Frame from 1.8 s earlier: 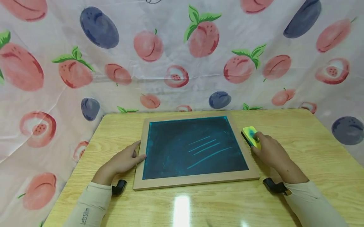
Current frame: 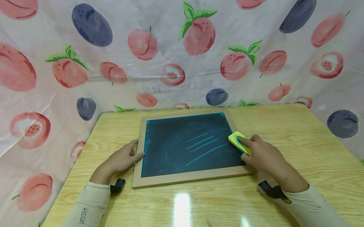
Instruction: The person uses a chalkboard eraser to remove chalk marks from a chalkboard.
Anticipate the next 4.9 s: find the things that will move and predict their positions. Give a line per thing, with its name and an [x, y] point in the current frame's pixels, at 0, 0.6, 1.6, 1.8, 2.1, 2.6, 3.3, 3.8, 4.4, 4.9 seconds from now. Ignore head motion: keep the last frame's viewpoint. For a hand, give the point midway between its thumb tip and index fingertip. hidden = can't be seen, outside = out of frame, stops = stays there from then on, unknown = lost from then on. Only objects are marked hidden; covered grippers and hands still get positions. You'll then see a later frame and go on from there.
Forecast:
yellow-green chalkboard eraser: [241, 144] [235, 147] [218, 159] [226, 153] [237, 148] [231, 150] [208, 166] [221, 154] [229, 149] [215, 158]
right hand: [242, 146] [234, 149] [217, 162] [225, 157] [236, 150] [230, 151] [207, 169] [220, 157] [228, 150] [213, 161]

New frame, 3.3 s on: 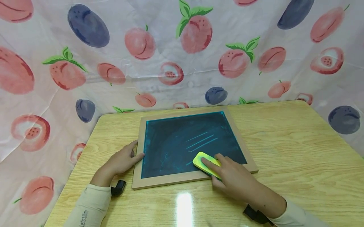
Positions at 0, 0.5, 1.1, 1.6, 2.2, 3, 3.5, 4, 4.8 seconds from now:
yellow-green chalkboard eraser: [208, 165] [221, 152] [229, 146] [214, 156] [190, 168] [220, 151] [228, 144] [212, 155] [206, 160]
right hand: [207, 168] [220, 155] [228, 148] [213, 159] [190, 173] [219, 154] [228, 146] [210, 159] [205, 162]

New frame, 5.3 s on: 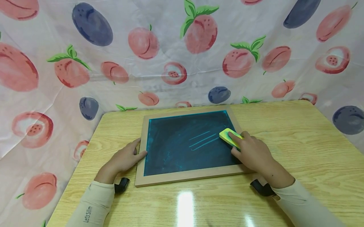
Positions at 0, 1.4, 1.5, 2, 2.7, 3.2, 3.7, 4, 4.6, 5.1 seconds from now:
yellow-green chalkboard eraser: [233, 139] [201, 161] [201, 161] [219, 145] [232, 138] [214, 147] [188, 163] [191, 160] [225, 142] [231, 138]
right hand: [231, 140] [201, 164] [201, 164] [218, 147] [231, 139] [213, 150] [187, 167] [191, 164] [224, 144] [232, 139]

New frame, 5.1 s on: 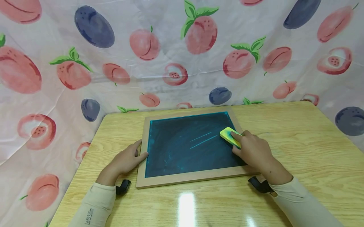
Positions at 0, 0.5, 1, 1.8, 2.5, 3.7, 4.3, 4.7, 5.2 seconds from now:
yellow-green chalkboard eraser: [233, 139] [223, 144] [202, 158] [225, 139] [228, 136] [198, 153] [226, 136] [225, 136] [211, 146]
right hand: [233, 140] [221, 147] [201, 162] [224, 141] [227, 138] [200, 158] [226, 140] [225, 141] [211, 152]

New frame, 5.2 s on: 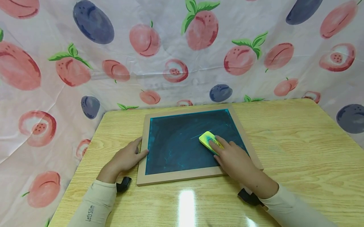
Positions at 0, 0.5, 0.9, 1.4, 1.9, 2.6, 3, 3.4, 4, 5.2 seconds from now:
yellow-green chalkboard eraser: [212, 143] [201, 153] [216, 139] [220, 137] [204, 149] [203, 149] [222, 133] [225, 132] [207, 135] [223, 129]
right hand: [212, 150] [202, 160] [217, 145] [220, 143] [206, 156] [205, 155] [223, 138] [226, 136] [208, 141] [222, 134]

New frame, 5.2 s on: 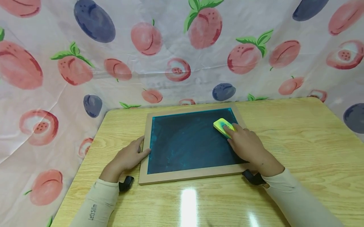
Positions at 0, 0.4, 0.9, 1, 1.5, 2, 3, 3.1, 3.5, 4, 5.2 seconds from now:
yellow-green chalkboard eraser: [226, 129] [228, 129] [205, 143] [199, 149] [195, 152] [227, 132] [204, 144] [199, 149] [198, 149] [229, 130] [250, 122]
right hand: [225, 134] [227, 135] [208, 149] [202, 154] [197, 158] [225, 139] [206, 151] [201, 155] [201, 155] [227, 137] [250, 125]

